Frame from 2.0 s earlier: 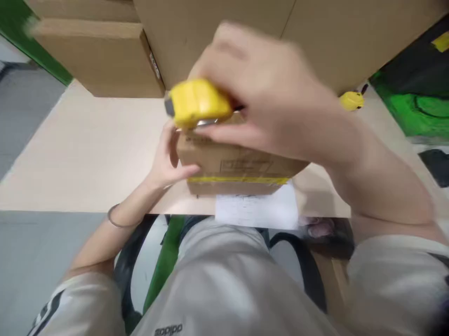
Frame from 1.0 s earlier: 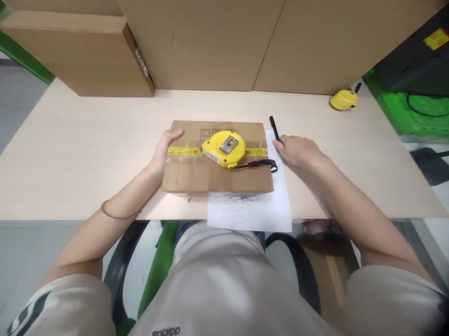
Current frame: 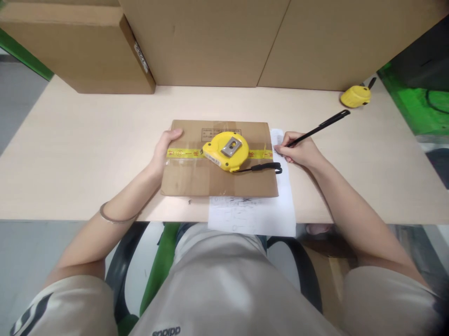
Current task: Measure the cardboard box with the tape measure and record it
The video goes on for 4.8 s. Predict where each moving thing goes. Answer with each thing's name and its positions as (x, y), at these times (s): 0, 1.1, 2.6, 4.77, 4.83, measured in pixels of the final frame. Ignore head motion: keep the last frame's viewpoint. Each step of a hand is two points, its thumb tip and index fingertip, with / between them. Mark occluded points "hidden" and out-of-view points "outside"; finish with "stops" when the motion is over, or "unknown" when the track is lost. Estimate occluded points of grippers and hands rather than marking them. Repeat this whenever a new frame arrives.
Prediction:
yellow tape measure with metal clip and black strap: (227, 150) (227, 150) (311, 142) (257, 190) (271, 180)
black pen: (316, 131) (275, 136) (268, 137) stops
left hand: (182, 126)/(202, 137) (151, 116)/(181, 124) (180, 142)/(191, 135) (232, 240)/(233, 193) (217, 222)/(214, 178)
right hand: (268, 150)/(286, 149) (273, 132)/(286, 143) (300, 159)/(307, 129) (268, 194)/(251, 188) (274, 186)/(266, 173)

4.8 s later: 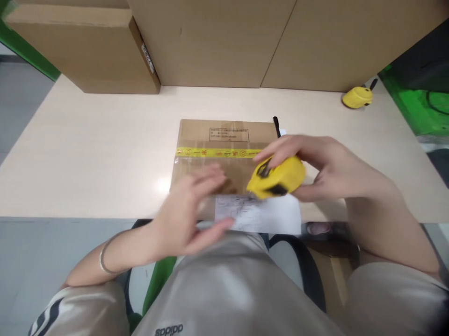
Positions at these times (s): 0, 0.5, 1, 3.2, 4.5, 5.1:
small cardboard box with yellow tape: (227, 157) (227, 153) (241, 153) (228, 166) stops
yellow tape measure with metal clip and black strap: (278, 177) (308, 142) hidden (233, 151) stops
black pen: (278, 131) hidden hidden hidden (327, 120) (322, 126)
left hand: (226, 218)/(225, 175) (173, 123)/(203, 135) (194, 197)/(175, 134) (188, 136)/(194, 137) (189, 135)/(189, 135) (188, 136)/(187, 137)
right hand: (281, 184)/(275, 170) (304, 146)/(301, 147) unknown

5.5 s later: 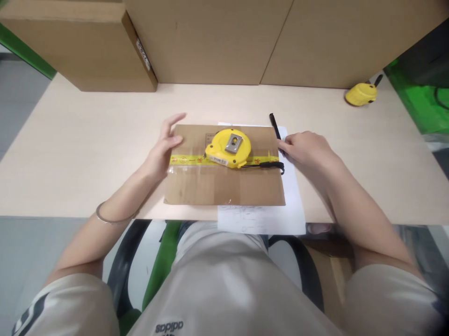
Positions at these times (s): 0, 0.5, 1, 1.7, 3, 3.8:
yellow tape measure with metal clip and black strap: (229, 147) (226, 147) (182, 144) (317, 141) (249, 117) hidden
black pen: (276, 132) (264, 122) stops
left hand: (179, 136)/(183, 120) (155, 126)/(193, 139) (153, 126)/(184, 134) (181, 146)/(192, 136) (237, 236)/(249, 204) (223, 242)/(211, 182)
right hand: (277, 142)/(290, 149) (216, 165)/(224, 141) (184, 152)/(161, 130) (295, 158)/(298, 125) (248, 137)/(228, 123) unknown

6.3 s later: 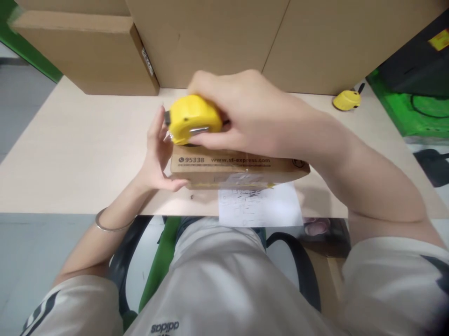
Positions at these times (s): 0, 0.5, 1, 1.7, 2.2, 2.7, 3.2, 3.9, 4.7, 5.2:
small cardboard box with yellow tape: (237, 157) (223, 155) stops
yellow tape measure with metal clip and black strap: (194, 119) (230, 124) (225, 143) (225, 143) (225, 143) (225, 143) (225, 143) (223, 135) (291, 128) (289, 121)
black pen: (273, 145) (273, 145) (273, 145) (307, 133) (308, 133) (306, 135) (272, 140) (269, 152) stops
left hand: (186, 193)/(161, 113) (177, 121)/(196, 131) (182, 121)/(195, 125) (184, 123)/(193, 122) (183, 122)/(198, 125) (182, 122)/(196, 123) (183, 122)/(192, 124) (166, 115)/(193, 128) (186, 135)/(191, 128) (185, 136)/(191, 128)
right hand: (196, 134)/(206, 120) (219, 103)/(233, 108) (266, 114)/(273, 129) (261, 145)/(277, 143) (262, 152)/(277, 147) (262, 151)/(275, 147) (269, 144)/(282, 151) (213, 151)/(218, 118) (272, 144)/(278, 118) (264, 141)/(266, 114)

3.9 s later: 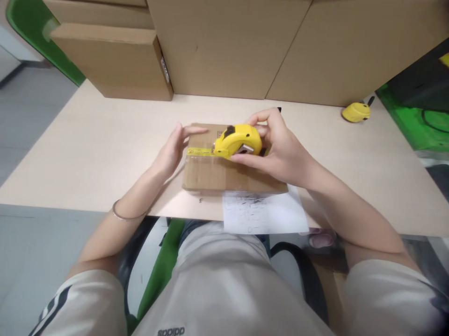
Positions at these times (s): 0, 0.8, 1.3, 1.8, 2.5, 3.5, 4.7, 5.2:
small cardboard box with yellow tape: (234, 160) (234, 160) (234, 160) (234, 160) (234, 160) (233, 157) (247, 151) (249, 151)
yellow tape measure with metal clip and black strap: (239, 142) (305, 138) (305, 131) (234, 132) (261, 100) (302, 146) (349, 119) (318, 110)
left hand: (183, 120)/(206, 133) (199, 140)/(205, 133) (199, 140)/(204, 133) unknown
right hand: (228, 156)/(234, 125) (284, 152)/(291, 128) (278, 149)/(281, 124) (237, 151)/(218, 128) (257, 115)/(244, 97) (300, 145)/(296, 142) (321, 141)/(324, 112) (302, 135)/(309, 110)

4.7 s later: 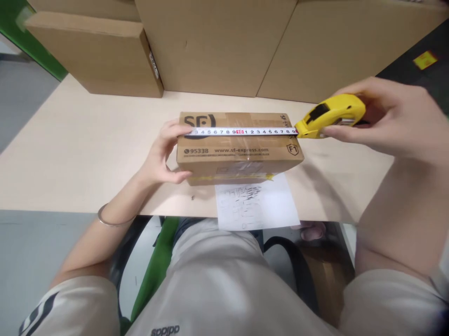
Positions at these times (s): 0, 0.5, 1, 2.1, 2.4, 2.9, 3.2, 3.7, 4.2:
small cardboard box with yellow tape: (239, 147) (240, 147) (221, 147) (221, 150) (220, 150) (221, 150) stops
yellow tape measure with metal clip and black strap: (333, 114) (304, 106) hidden (236, 133) stops
black pen: hidden hidden hidden (312, 132) (312, 144) (310, 143) (311, 144) (272, 141) hidden
left hand: (189, 179)/(188, 131) (190, 177)/(189, 129) (159, 114)/(191, 120) (188, 118)/(202, 122) (187, 119)/(196, 118) (189, 116)/(203, 120) (187, 116)/(203, 120) (187, 117)/(194, 121) (173, 115)/(193, 124)
right hand: (307, 136)/(310, 108) (289, 129)/(296, 105) unknown

